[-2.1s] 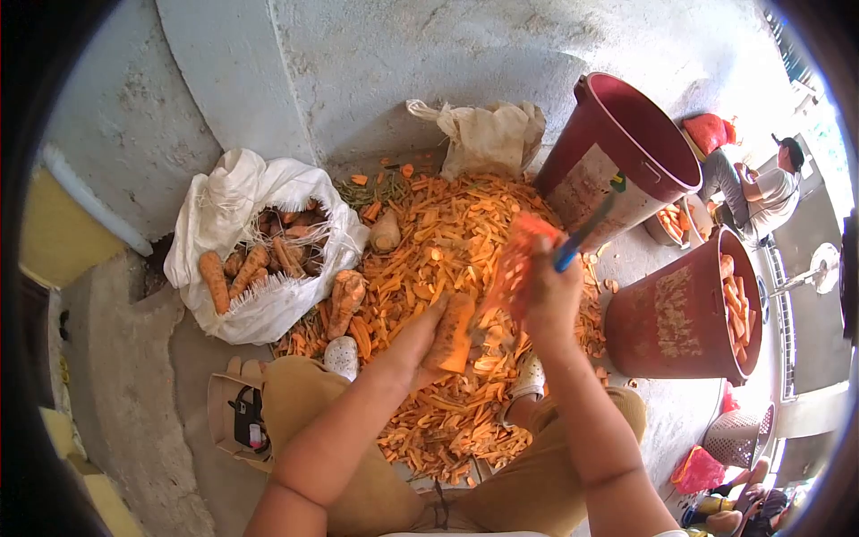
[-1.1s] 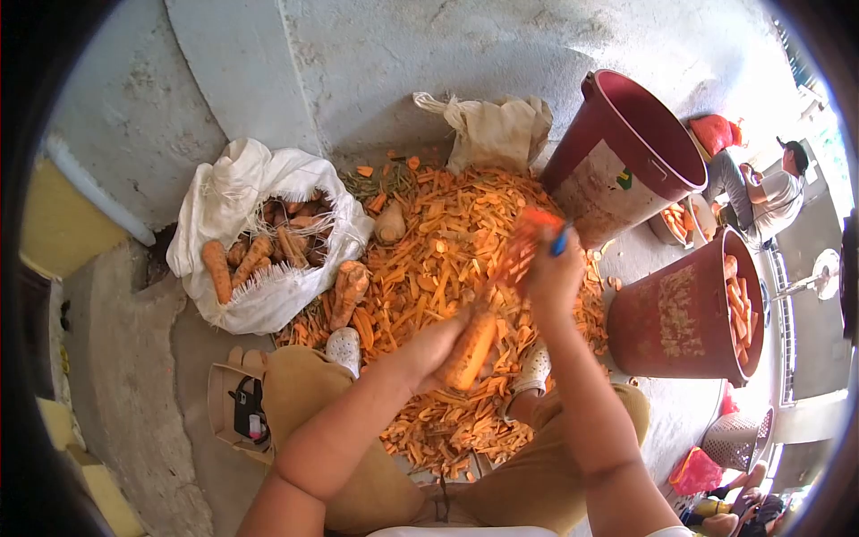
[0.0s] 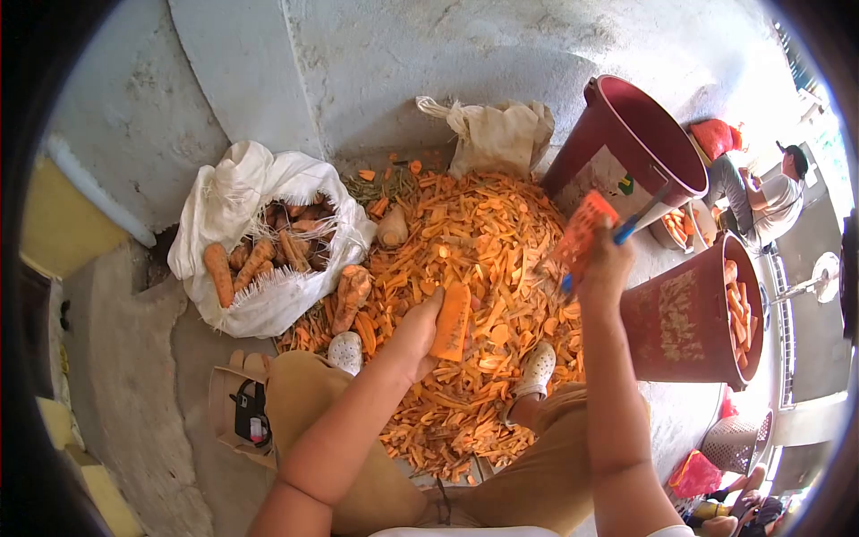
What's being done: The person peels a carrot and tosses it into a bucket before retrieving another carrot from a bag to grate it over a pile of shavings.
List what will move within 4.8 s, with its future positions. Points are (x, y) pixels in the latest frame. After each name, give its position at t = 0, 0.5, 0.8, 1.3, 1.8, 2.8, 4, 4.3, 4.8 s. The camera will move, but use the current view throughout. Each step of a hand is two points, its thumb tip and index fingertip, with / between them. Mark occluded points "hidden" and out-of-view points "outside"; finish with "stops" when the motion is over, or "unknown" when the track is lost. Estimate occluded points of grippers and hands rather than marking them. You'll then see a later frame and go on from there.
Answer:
short peeled carrot: (451, 322) (472, 345) (466, 336) (449, 305) (472, 332) (492, 346) (457, 305) (454, 300) (462, 308)
orange plastic grater-peeler: (578, 235) (525, 256) (558, 247) (503, 356) (514, 365) (490, 382) (484, 366) stops
blue-handled knife: (627, 230) (562, 249) (605, 231) (496, 318) (502, 336) hidden (480, 322) stops
left hand: (444, 292)/(475, 308) (471, 306)/(496, 324) (482, 314)/(486, 318) (468, 318)/(456, 293) (481, 353)/(475, 331) (506, 355)/(512, 330) (459, 321)/(448, 301) (455, 314)/(444, 296) (455, 320)/(458, 288)
right hand: (603, 218)/(592, 229) (548, 236)/(548, 249) (584, 219)/(583, 237) (507, 334)/(509, 327) (510, 343)/(510, 331) (469, 343)/(463, 345) (484, 338)/(488, 340) stops

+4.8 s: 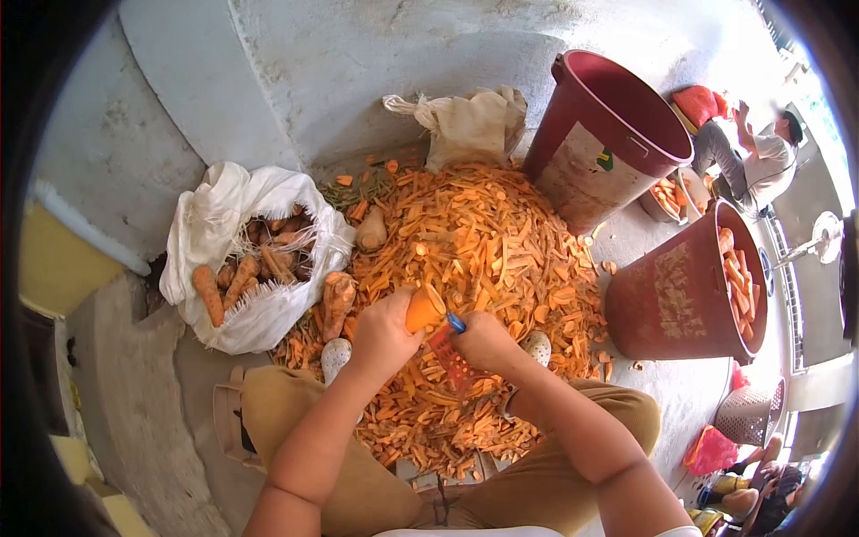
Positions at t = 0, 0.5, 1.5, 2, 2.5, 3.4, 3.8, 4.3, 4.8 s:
short peeled carrot: (423, 309) (423, 310) (437, 374) (570, 263) (526, 316) (705, 89) hidden hidden hidden
orange plastic grater-peeler: (452, 360) (455, 355) (738, 285) (696, 260) (569, 358) (702, 264) (693, 257) (600, 243) (532, 248)
blue-handled knife: (451, 320) (450, 313) (788, 269) (734, 244) (555, 292) (743, 252) (735, 245) (639, 207) (557, 214)
left hand: (418, 321)/(416, 288) (429, 320)/(418, 295) (451, 372)/(428, 364) (588, 284)/(562, 256) (555, 335)/(542, 294) (679, 118)/(642, 66) (437, 340)/(420, 332) (378, 338)/(366, 347) (239, 240)/(243, 241)
right hand: (457, 336)/(461, 341) (458, 330)/(463, 337) (769, 246)/(755, 234) (719, 232)/(706, 234) (576, 315)/(587, 307) (726, 247)/(715, 254) (716, 235)/(711, 244) (619, 206)/(618, 221) (538, 212)/(539, 218)

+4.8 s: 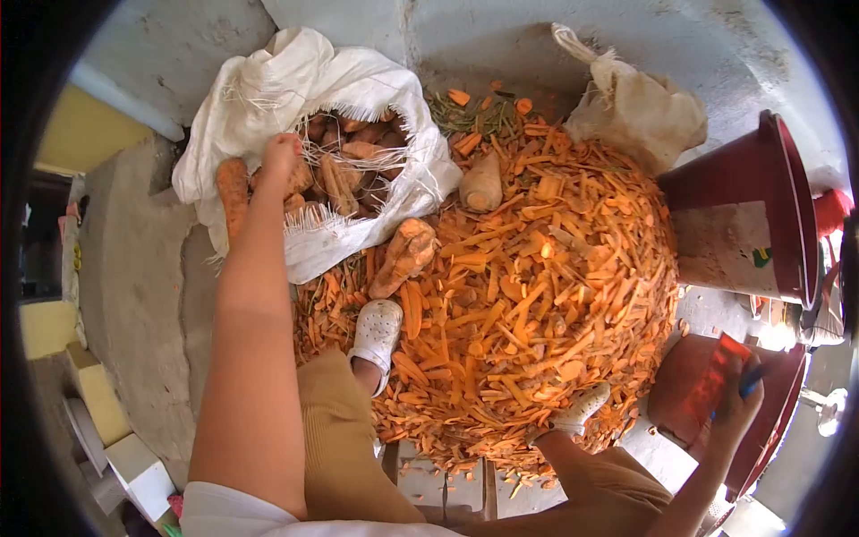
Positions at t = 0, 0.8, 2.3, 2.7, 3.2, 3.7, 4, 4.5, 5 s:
orange plastic grater-peeler: (706, 388) (683, 337) (698, 440) (697, 446) (680, 415) (679, 369) (679, 365) (675, 362) (678, 387)
blue-handled knife: (752, 377) (724, 311) (746, 448) (739, 448) (726, 425) (721, 363) (715, 353) (712, 347) (725, 380)
slender unpeeled carrot: hidden hidden (315, 171) (312, 188) (319, 179) stops
left hand: (293, 138)/(298, 140) (297, 122)/(293, 123) (325, 157)/(312, 142) (306, 185)/(288, 176) (337, 132)/(338, 129) (305, 139)/(301, 137) (308, 127)/(307, 126) (319, 123)/(315, 116) (316, 138)/(311, 138)
right hand: (737, 357)/(732, 358) (700, 308)/(698, 298) (728, 413)/(728, 405) (724, 424)/(726, 423) (700, 393)/(703, 390) (692, 345)/(692, 345) (693, 339)/(693, 339) (686, 331)/(686, 336) (702, 356)/(703, 360)

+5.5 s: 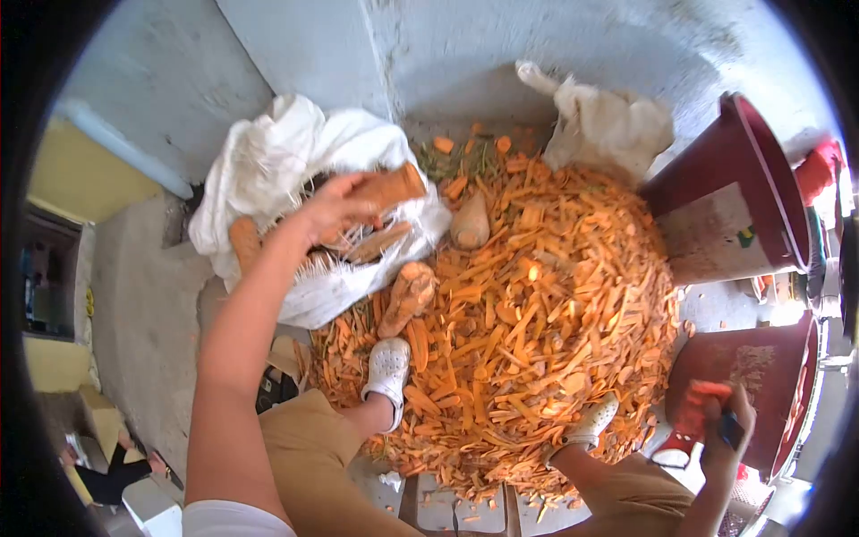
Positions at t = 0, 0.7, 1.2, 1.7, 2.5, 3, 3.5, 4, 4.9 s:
orange plastic grater-peeler: (690, 420) (664, 450) (638, 425) (692, 366) (634, 429) (707, 316) (595, 436) (622, 426) (642, 415)
blue-handled knife: (730, 430) (747, 409) (722, 378) (758, 349) (721, 390) (752, 310) (666, 402) (710, 391) (722, 390)
large thick carrot: (388, 189) (580, 471) (577, 455) (564, 461) (550, 459) (564, 464) (543, 461) (536, 455) (546, 450)
left hand: (379, 210)/(383, 183) (593, 429)/(630, 437) (597, 400)/(632, 411) (583, 414)/(610, 439) (580, 406)/(597, 421) (581, 428)/(596, 443) (572, 407)/(593, 423) (561, 409)/(586, 422) (568, 420)/(586, 432)
right hand: (708, 399)/(707, 392) (725, 405)/(706, 424) (696, 373)/(686, 399) (735, 337)/(722, 350) (697, 379)/(682, 397) (743, 296)/(729, 308) (656, 394)/(653, 393) (681, 387)/(668, 398) (691, 385)/(679, 400)

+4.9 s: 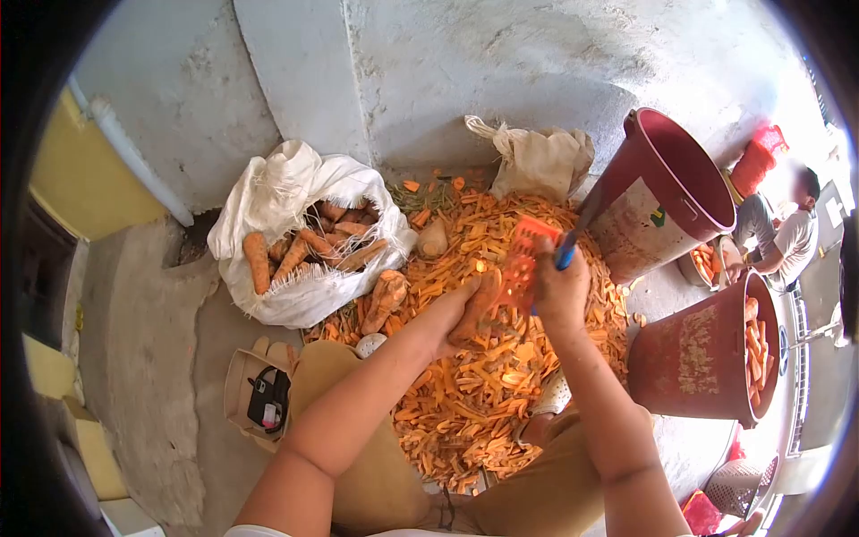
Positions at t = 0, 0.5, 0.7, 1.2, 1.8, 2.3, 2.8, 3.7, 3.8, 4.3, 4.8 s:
orange plastic grater-peeler: (521, 266) (563, 241) (587, 233) (498, 282) (516, 272) (551, 244) (505, 286) (512, 286) (564, 245) (547, 291) (542, 350)
blue-handled knife: (569, 244) (595, 227) (626, 228) (543, 251) (566, 247) (588, 238) (558, 252) (550, 267) (599, 239) (575, 264) (535, 312)
large thick carrot: (475, 309) (494, 331) (477, 315) (478, 321) (475, 312) (494, 326) (481, 330) (486, 339) (498, 335) (480, 306) (493, 301)
left hand: (481, 280)/(499, 298) (494, 299)/(512, 318) (476, 277)/(497, 300) (485, 274)/(509, 290) (483, 272)/(504, 286) (495, 295)/(516, 313) (489, 276)/(512, 290) (496, 289)/(513, 311) (503, 297)/(518, 320) (499, 303)/(495, 288) (507, 319)/(497, 296)
right hand: (542, 241)/(543, 256) (583, 227)/(583, 232) (610, 216)/(602, 228) (522, 250)/(526, 263) (540, 242)/(540, 258) (574, 227)/(574, 238) (530, 249)/(532, 262) (536, 253)/(541, 265) (588, 229)/(586, 243) (557, 262)/(560, 273) (540, 330)/(541, 322)

